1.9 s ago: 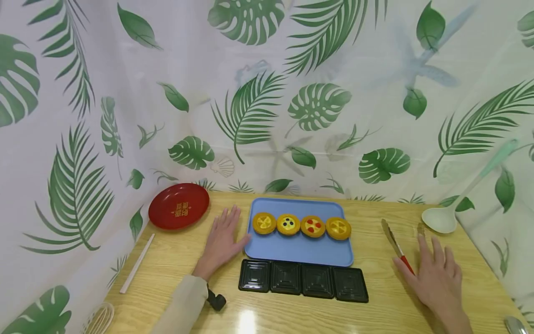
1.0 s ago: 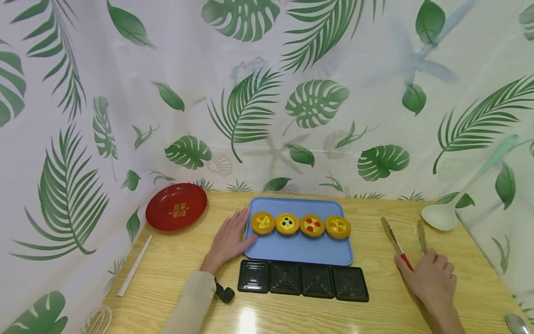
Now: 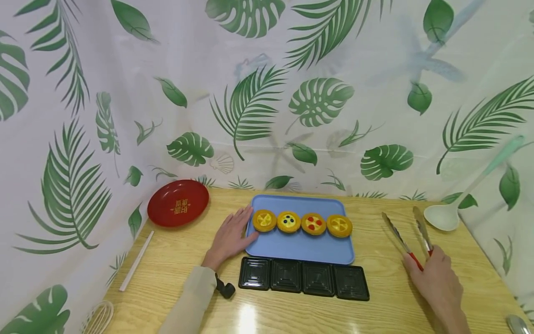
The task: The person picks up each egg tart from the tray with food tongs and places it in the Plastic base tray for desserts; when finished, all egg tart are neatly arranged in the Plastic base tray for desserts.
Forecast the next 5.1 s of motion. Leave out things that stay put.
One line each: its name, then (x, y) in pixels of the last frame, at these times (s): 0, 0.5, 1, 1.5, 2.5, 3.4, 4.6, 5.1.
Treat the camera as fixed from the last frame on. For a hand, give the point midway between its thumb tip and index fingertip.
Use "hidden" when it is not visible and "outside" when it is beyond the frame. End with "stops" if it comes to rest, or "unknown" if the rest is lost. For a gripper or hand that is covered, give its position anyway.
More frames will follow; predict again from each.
metal food tongs with red handles: (420, 252) (409, 251) (386, 253) (376, 253) (371, 251) (372, 250) (369, 248) (347, 253)
egg tart with yellow fruit pieces: (340, 225) (340, 225) (340, 225) (340, 225) (340, 225) (340, 225) (333, 221) (311, 228)
right hand: (415, 246) (399, 247) (379, 249) (370, 250) (365, 247) (366, 246) (364, 244) (345, 248)

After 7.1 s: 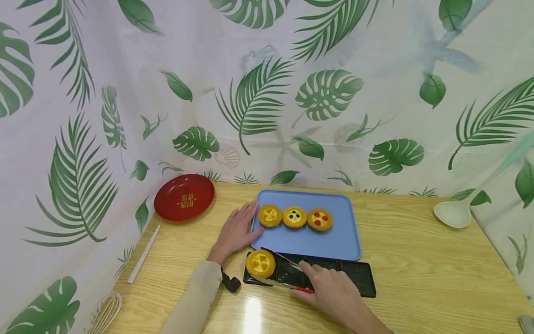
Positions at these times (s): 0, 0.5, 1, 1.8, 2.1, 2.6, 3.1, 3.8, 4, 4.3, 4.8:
metal food tongs with red handles: (300, 279) (300, 278) (306, 267) (335, 244) (347, 238) (350, 240) stops
right hand: (301, 271) (301, 269) (307, 261) (335, 238) (344, 232) (348, 234) stops

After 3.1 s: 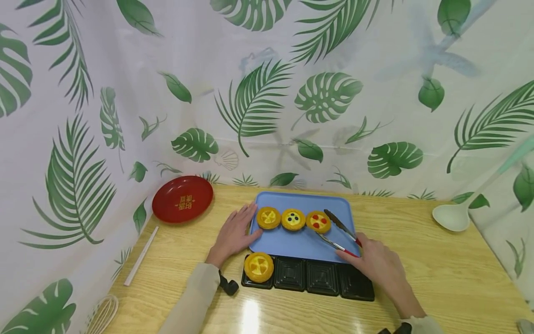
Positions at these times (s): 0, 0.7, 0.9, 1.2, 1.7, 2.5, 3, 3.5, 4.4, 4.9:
metal food tongs with red handles: (350, 244) (348, 245) (348, 245) (349, 245) (351, 244) (354, 241) (355, 252) (343, 272) (332, 290) (330, 291)
egg tart with red berries: (318, 223) (319, 222) (319, 222) (319, 222) (320, 221) (321, 216) (317, 224) (300, 248) (290, 271) (289, 271)
right hand: (348, 242) (347, 243) (347, 241) (347, 241) (348, 239) (351, 235) (351, 245) (339, 265) (330, 281) (328, 282)

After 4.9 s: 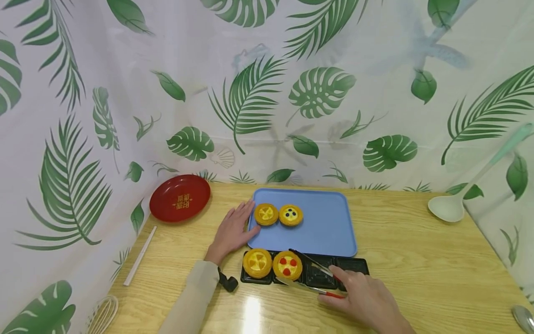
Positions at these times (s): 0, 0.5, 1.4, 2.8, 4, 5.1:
metal food tongs with red handles: (329, 284) (335, 283) (346, 260) (327, 234) (324, 233) (341, 244)
egg tart with blueberries: (290, 215) (290, 215) (290, 215) (290, 215) (291, 216) (305, 221)
right hand: (326, 276) (330, 274) (340, 250) (326, 229) (323, 227) (338, 236)

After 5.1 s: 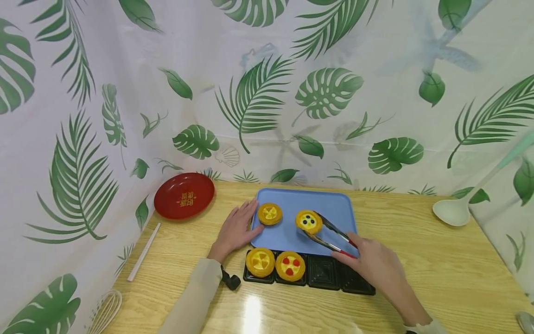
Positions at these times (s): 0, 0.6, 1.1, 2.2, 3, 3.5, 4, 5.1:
metal food tongs with red handles: (345, 246) (362, 263) (371, 281) (369, 298) (367, 298) (368, 283) (349, 254) (308, 223)
egg tart with blueberries: (309, 222) (322, 235) (329, 249) (326, 267) stops
right hand: (341, 238) (356, 254) (364, 272) (363, 293) (361, 292) (361, 274) (345, 245) (311, 223)

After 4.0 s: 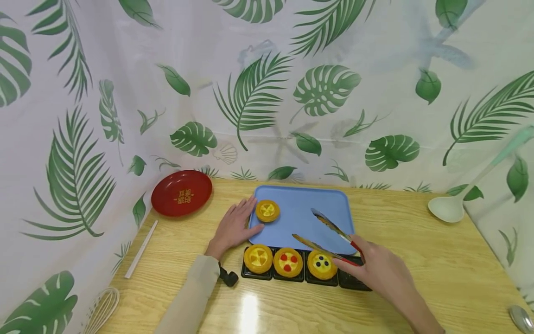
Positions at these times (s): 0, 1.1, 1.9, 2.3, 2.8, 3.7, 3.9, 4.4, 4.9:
metal food tongs with red handles: (346, 250) (306, 220) (299, 218) (301, 219) (307, 218) (343, 229) (355, 235) (383, 263) (408, 301)
egg tart with yellow fruit pieces: (268, 211) (268, 211) (269, 210) (269, 210) (275, 207) (308, 212) (318, 215) (344, 232) (365, 260)
right hand: (342, 242) (308, 220) (302, 219) (303, 219) (308, 218) (340, 227) (349, 233) (375, 254) (398, 296)

